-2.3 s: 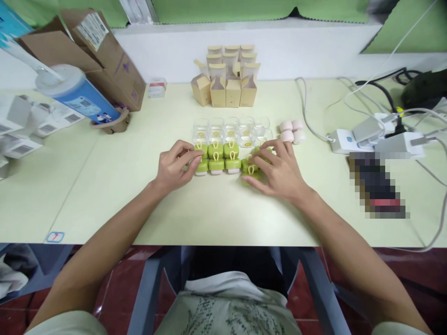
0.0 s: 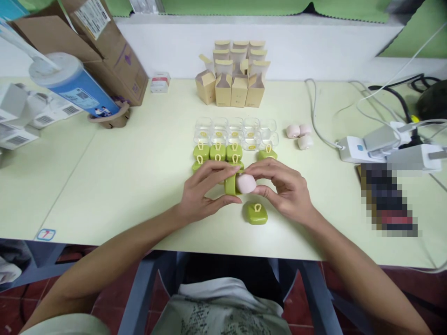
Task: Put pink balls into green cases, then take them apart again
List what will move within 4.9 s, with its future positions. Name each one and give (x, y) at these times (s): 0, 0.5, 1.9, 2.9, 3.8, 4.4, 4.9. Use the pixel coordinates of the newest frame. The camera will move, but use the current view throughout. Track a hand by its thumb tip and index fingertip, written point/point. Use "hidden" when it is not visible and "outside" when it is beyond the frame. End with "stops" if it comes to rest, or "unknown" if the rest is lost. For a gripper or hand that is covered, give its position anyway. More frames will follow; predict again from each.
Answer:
green case with yellow loop: (232, 183) (234, 181) (237, 183) (243, 174) (234, 174) (236, 174) (242, 183)
pink ball: (246, 183) (247, 182) (235, 182) (227, 175) (220, 176) (222, 175) (233, 188)
left hand: (243, 205)/(241, 168) (243, 203)/(240, 168) (245, 195)/(245, 174) (237, 189)/(236, 165) (228, 187)/(223, 167) (230, 189)/(224, 168) (242, 216)/(227, 173)
right hand: (249, 191)/(244, 175) (250, 189)/(245, 174) (245, 189)/(236, 178) (257, 175)/(250, 176) (258, 177)/(257, 183) (257, 179)/(259, 182) (243, 195)/(235, 172)

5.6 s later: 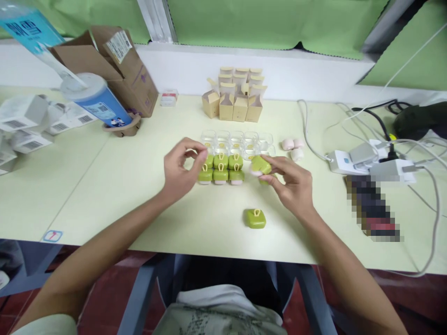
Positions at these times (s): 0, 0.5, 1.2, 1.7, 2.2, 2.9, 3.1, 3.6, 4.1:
green case with yellow loop: (261, 165) (251, 163) stops
green case with yellow loop: (255, 219) (255, 219) (255, 219) (255, 219) (256, 211) (236, 184) stops
pink ball: (297, 154) (297, 154) (297, 154) (298, 153) (316, 145) (250, 185) stops
left hand: (209, 155)/(208, 154) (204, 160)/(205, 158) (203, 159)/(206, 161) (217, 189)/(221, 187) (254, 220)/(268, 212) (245, 203)/(247, 169) (246, 206)/(246, 170) (247, 206)/(245, 173) (245, 200)/(244, 170)
right hand: (259, 178)/(261, 157) (254, 166)/(247, 161) (255, 168)/(247, 158) (298, 151)/(301, 143) (310, 147)/(312, 134) (253, 194)/(250, 175) (250, 194)/(247, 176) (253, 189)/(245, 174) (254, 186)/(243, 174)

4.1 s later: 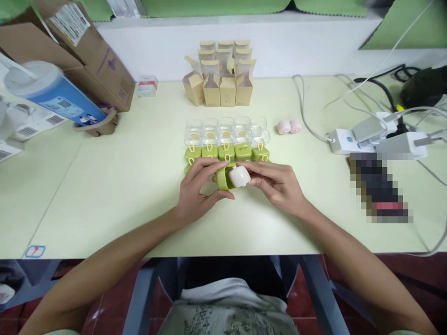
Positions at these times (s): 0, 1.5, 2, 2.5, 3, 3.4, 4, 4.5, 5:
green case with yellow loop: (224, 178) (229, 179) (229, 178) (235, 176) (233, 179) (232, 180) (233, 172) stops
pink ball: (239, 176) (233, 181) (230, 179) (234, 180) (232, 182) (231, 183) (223, 171) (222, 175) (230, 184)
left hand: (237, 196)/(232, 162) (240, 196)/(240, 169) (240, 194)/(236, 172) (238, 191)/(242, 176) (241, 191)/(243, 179) (239, 189)/(240, 178) (233, 184)/(229, 168) (235, 194)/(216, 177) (226, 179)/(218, 158)
right hand: (245, 179)/(232, 166) (238, 186)/(231, 169) (239, 186)/(227, 171) (243, 183)/(232, 175) (243, 186)/(232, 175) (242, 186)/(232, 176) (253, 173)/(243, 163) (234, 187)/(229, 165) (238, 187)/(229, 164)

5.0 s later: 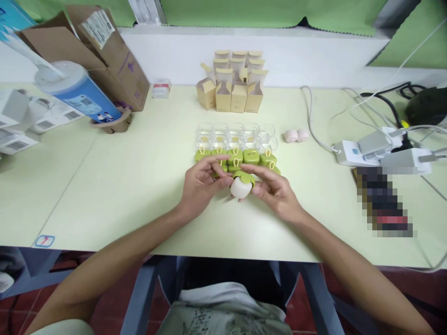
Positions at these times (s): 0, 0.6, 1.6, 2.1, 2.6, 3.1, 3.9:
green case with yellow loop: (244, 179) (263, 165) (252, 172) stops
green case with yellow loop: (273, 170) (273, 170) (273, 170) (273, 170) (273, 170) (285, 179) (304, 205)
pink ball: (240, 188) (255, 169) hidden hidden (252, 179) stops
pink ball: (302, 135) (302, 135) (302, 135) (302, 135) (302, 135) (315, 136) (325, 141)
left hand: (237, 182)/(231, 162) (211, 161)/(214, 159) (213, 181)/(206, 170) (208, 176)/(203, 169) (196, 162)/(196, 161) (272, 186)/(273, 171) (290, 205)/(302, 198)
right hand: (248, 191)/(240, 169) (266, 175)/(260, 156) (265, 178)/(244, 165) (268, 177)/(242, 164) (301, 149)/(297, 129) (311, 139)/(314, 124) (314, 141)/(306, 139)

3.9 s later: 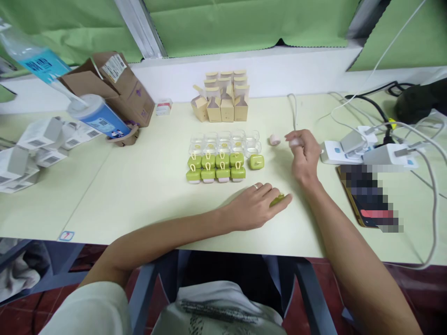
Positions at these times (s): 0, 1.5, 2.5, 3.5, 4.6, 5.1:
green case with yellow loop: (277, 199) (211, 182) (212, 178) (218, 184) (222, 181) (220, 185)
pink ball: (296, 142) (218, 180) (212, 177) (217, 184) (214, 186) (212, 189)
left hand: (272, 202)/(283, 195) (220, 208)/(220, 175) (220, 189)/(221, 172) (230, 203)/(223, 183) (218, 190)/(220, 171) (216, 201)/(220, 178)
right hand: (291, 143)/(285, 141) (229, 187)/(227, 175) (224, 187)/(220, 174) (231, 189)/(219, 184) (222, 197)/(218, 171) (227, 193)/(226, 178)

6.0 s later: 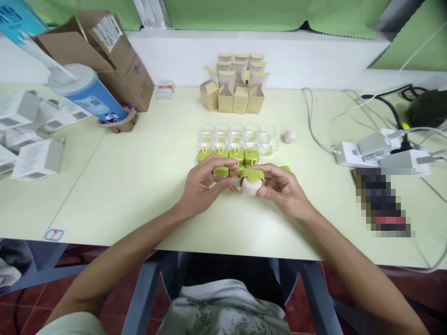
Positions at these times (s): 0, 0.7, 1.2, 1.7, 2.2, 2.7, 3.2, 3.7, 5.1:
green case with yellow loop: (252, 176) (267, 156) stops
green case with yellow loop: (284, 170) (284, 170) (284, 170) (284, 170) (284, 170) (284, 170) (284, 170) hidden (238, 183)
pink ball: (290, 136) (290, 136) (290, 136) (290, 136) (290, 136) (290, 136) (288, 138) (315, 131) (245, 182)
left hand: (237, 183)/(239, 167) (204, 152)/(200, 152) (206, 153)/(202, 155) (202, 151)/(200, 155) (200, 151)/(198, 153) (198, 150)/(197, 153) (217, 170)/(220, 171) (283, 190)/(280, 190) (243, 199)/(242, 175)
right hand: (253, 194)/(246, 172) (274, 163)/(265, 155) (270, 163)/(263, 158) (273, 163)/(262, 157) (273, 165)/(267, 149) (269, 163)/(272, 144) (288, 146)/(285, 132) (315, 136)/(309, 122) (245, 189)/(243, 173)

